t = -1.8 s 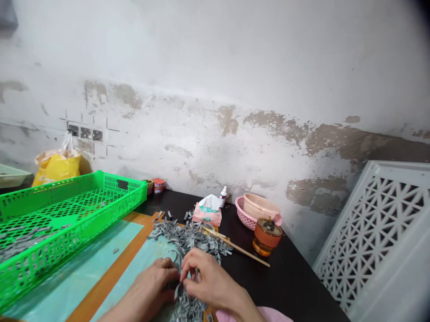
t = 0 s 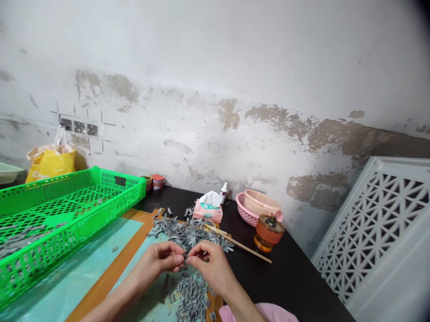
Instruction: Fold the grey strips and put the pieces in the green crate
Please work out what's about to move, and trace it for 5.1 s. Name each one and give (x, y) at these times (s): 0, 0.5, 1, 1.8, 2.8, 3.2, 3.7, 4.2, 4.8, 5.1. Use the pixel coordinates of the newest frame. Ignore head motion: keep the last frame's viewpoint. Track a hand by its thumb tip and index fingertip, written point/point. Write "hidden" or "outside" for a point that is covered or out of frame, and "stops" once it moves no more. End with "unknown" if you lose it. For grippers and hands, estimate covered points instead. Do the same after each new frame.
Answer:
grey strip: (185, 259) (186, 254) (185, 256) (188, 256) (190, 265) (188, 267) (189, 271) (189, 270) (187, 274) (184, 277)
left hand: (187, 257)/(184, 257) (184, 251)/(180, 246) (184, 256)/(178, 254) (188, 257)/(185, 247) (187, 259)/(184, 254) (188, 265)/(184, 261) (190, 272)/(180, 271) (191, 267)/(181, 266) stops
right hand: (189, 260)/(188, 260) (186, 257)/(189, 258) (187, 261)/(189, 263) (188, 257)/(192, 260) (190, 273)/(186, 262) (189, 274)/(191, 270) (190, 277)/(194, 270) (187, 277)/(193, 269) (187, 272)/(183, 271) (184, 277)/(182, 280)

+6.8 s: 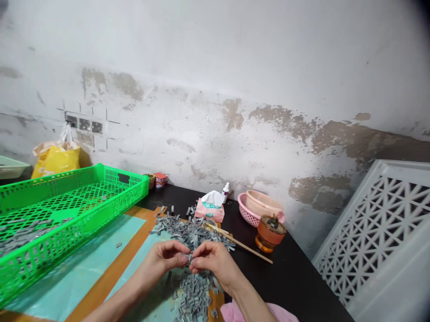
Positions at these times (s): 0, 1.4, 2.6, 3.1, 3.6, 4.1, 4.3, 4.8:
right hand: (190, 263)/(193, 259) (191, 259)/(201, 249) (193, 259)/(201, 248) (191, 256)/(200, 245) (192, 256)/(201, 245) (190, 259)/(197, 252) stops

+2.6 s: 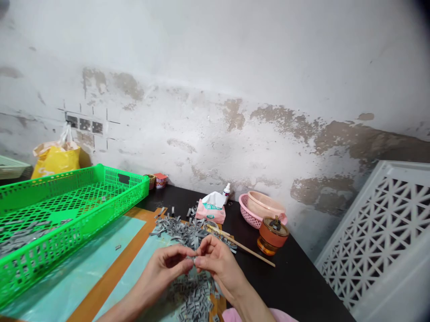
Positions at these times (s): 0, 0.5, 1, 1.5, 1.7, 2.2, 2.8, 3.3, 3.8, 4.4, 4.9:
left hand: (197, 260)/(198, 259) (196, 260)/(196, 257) (194, 261)/(195, 256) (192, 265)/(192, 262) (192, 266)/(193, 263) (194, 267)/(193, 265) (191, 259)/(189, 264) (189, 256)/(187, 265) (194, 263)/(194, 257) (126, 211)/(127, 210) (159, 266)/(163, 266)
right hand: (194, 263)/(202, 251) (192, 259)/(202, 248) (193, 260)/(202, 248) (191, 263)/(198, 256) (190, 263)/(198, 257) (190, 265)/(199, 258) (191, 258)/(201, 255) (188, 258)/(190, 260) (191, 255)/(193, 258) (175, 295)/(164, 290) (190, 260)/(186, 261)

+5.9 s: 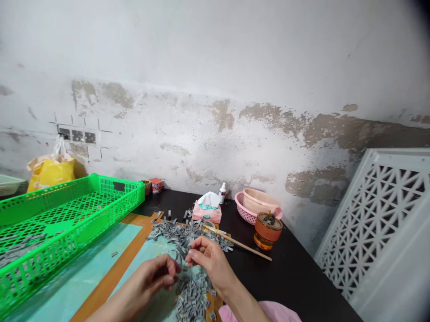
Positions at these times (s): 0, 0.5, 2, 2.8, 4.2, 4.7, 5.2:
grey strip: (179, 271) (186, 253) (184, 267) (184, 254) (184, 269) (185, 266) (184, 264)
right hand: (188, 251)/(190, 250) (187, 254)/(189, 253) (183, 272)/(189, 261) (180, 267)/(189, 254) (184, 268)/(189, 265) (182, 264)/(188, 264) (182, 265)/(189, 254)

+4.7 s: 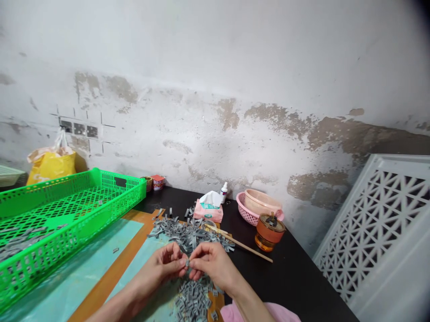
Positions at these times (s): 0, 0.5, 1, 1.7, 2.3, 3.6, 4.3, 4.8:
grey strip: (188, 265) (187, 263) (185, 267) (186, 251) (182, 258) (186, 255) (186, 262) (187, 261)
left hand: (190, 258)/(175, 261) (189, 258)/(177, 261) (189, 259)/(174, 261) (181, 252)/(179, 241) (184, 251)/(182, 245) (189, 256)/(187, 253) (190, 260)/(184, 262) (190, 262)/(184, 261)
right hand: (185, 263)/(191, 263) (186, 263)/(192, 253) (186, 265)/(186, 269) (198, 249)/(195, 253) (184, 264)/(185, 264) (185, 258)/(193, 253) (184, 262)/(186, 260) (182, 269)/(190, 254)

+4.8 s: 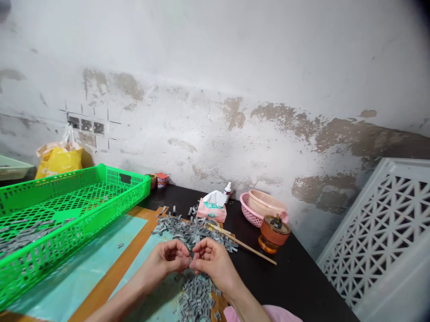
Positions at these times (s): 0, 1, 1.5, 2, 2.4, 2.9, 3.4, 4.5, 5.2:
right hand: (187, 268)/(194, 253) (190, 261)/(198, 247) (192, 260)/(201, 245) (192, 259)/(199, 249) (192, 256)/(199, 251) (193, 257)/(201, 254) (190, 267)/(188, 261) (198, 259)/(190, 261) (198, 263)/(190, 264)

